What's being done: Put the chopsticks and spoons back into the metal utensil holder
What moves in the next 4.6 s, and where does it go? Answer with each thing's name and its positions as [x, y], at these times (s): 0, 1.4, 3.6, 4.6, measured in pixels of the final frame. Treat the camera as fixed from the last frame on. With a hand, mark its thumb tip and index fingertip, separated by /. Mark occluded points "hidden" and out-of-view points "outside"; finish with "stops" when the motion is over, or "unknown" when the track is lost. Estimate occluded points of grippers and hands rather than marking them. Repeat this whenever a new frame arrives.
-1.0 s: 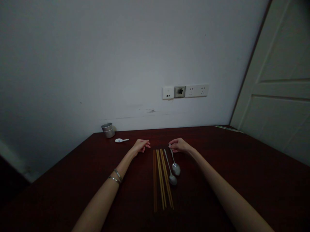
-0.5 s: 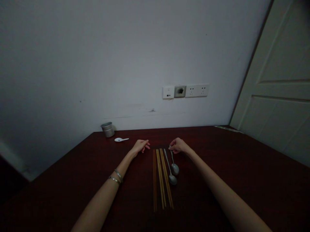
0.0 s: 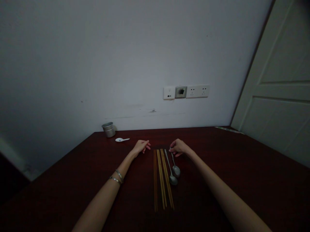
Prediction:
white ceramic soup spoon: [122, 140] [122, 140] hidden [166, 146]
right hand: [168, 152]/[170, 149] [173, 142]/[175, 145] [182, 139]/[181, 143] [172, 128]/[171, 129]

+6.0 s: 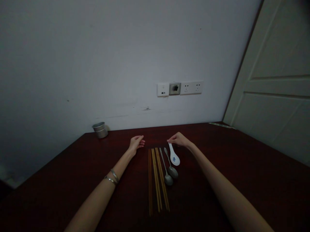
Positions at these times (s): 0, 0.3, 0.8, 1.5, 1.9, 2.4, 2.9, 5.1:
left hand: [144, 136]/[143, 137] [144, 136]/[143, 137] [144, 137]/[144, 138] [145, 138]/[145, 139] [146, 139]/[146, 139] [145, 141]/[146, 140] [145, 142]/[147, 141] unknown
right hand: [167, 141]/[169, 143] [168, 142]/[170, 145] [168, 142]/[169, 143] [169, 138]/[171, 143] [181, 135]/[183, 142] stops

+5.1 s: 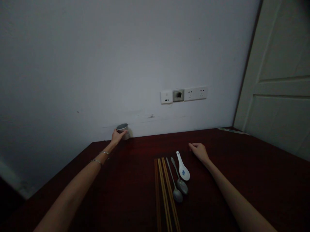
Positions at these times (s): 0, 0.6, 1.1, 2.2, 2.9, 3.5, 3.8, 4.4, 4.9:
metal utensil holder: hidden [163, 141] [164, 144] [163, 145] [163, 145] [161, 149] stops

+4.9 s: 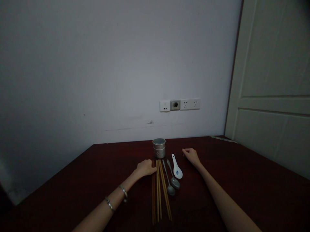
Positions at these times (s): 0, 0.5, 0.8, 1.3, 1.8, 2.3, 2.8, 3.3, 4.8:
pair of reddish-brown chopsticks: [154, 191] [152, 190] [150, 185] [152, 160] [158, 155] [159, 152] [159, 151] [161, 150] [163, 151]
left hand: [156, 168]/[152, 169] [155, 168]/[152, 167] [153, 162]/[150, 164] [152, 139]/[150, 142] [156, 133]/[155, 134] [159, 131]/[157, 132] [160, 127]/[161, 128] [162, 128]/[163, 130] [168, 133]/[170, 134]
right hand: [183, 149]/[184, 157] [182, 150]/[184, 157] [183, 149]/[184, 156] [165, 141]/[163, 142] [154, 145]/[153, 146] [156, 143]/[154, 147] [157, 147]/[154, 147] [159, 149]/[156, 149] [166, 127]/[162, 125]

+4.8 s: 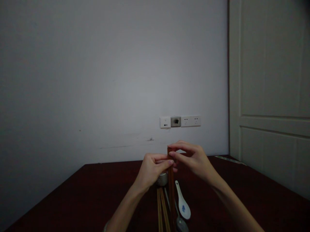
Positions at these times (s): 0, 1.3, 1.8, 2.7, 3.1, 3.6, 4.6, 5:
pair of reddish-brown chopsticks: [171, 188] [171, 189] [172, 187] [170, 185] [171, 183] [165, 175] [159, 147] [157, 155]
left hand: [175, 161]/[177, 161] [174, 161]/[177, 159] [174, 160]/[177, 159] [173, 159]/[175, 158] [175, 161]/[176, 159] [163, 152]/[165, 154] [136, 166]/[139, 170] [137, 166]/[139, 170]
right hand: [173, 154]/[168, 151] [172, 155]/[169, 159] [172, 155]/[169, 158] [169, 154]/[168, 156] [168, 154]/[169, 157] [164, 147]/[164, 148] [157, 129]/[158, 130] [155, 138]/[156, 139]

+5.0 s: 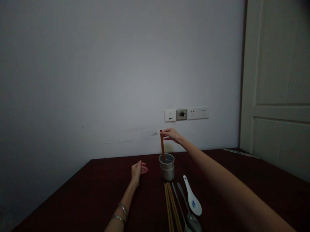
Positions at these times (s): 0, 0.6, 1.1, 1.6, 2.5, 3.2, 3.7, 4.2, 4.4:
pair of light wooden chopsticks: [170, 215] [170, 215] [170, 215] [170, 215] [170, 215] [170, 215] [170, 215] [172, 228] [169, 228]
left hand: [142, 161]/[145, 165] [141, 161]/[145, 165] [142, 161]/[145, 165] [142, 161]/[145, 165] [144, 163]/[146, 167] [164, 194]/[159, 201] [170, 203]/[165, 206] [172, 203]/[168, 202] [173, 202]/[169, 202]
right hand: [160, 133]/[161, 134] [160, 136]/[160, 136] [160, 137]/[159, 137] [163, 136]/[162, 138] [198, 175]/[200, 171] stops

